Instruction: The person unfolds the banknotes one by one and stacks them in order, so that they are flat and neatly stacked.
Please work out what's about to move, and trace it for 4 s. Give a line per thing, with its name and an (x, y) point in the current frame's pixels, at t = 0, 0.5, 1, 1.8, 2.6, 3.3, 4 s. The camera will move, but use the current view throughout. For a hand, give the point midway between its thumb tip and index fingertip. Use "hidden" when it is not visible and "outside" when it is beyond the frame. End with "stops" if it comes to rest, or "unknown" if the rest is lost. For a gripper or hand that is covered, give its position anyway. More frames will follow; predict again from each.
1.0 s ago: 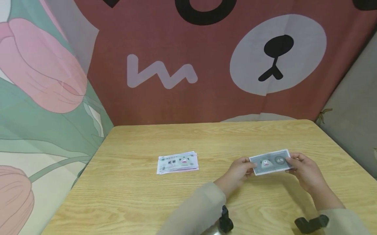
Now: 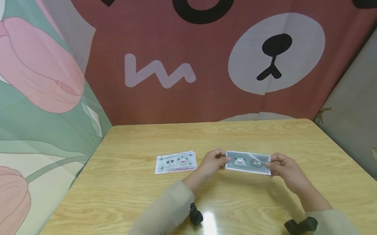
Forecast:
gray-green play banknote: (248, 163) (240, 162) (225, 163) (198, 159) (180, 157) (175, 159) (175, 160)
left hand: (232, 159) (223, 157) (209, 159) (183, 157) (167, 157) (161, 159) (161, 161)
right hand: (269, 164) (261, 164) (245, 164) (215, 157) (196, 156) (191, 157) (192, 158)

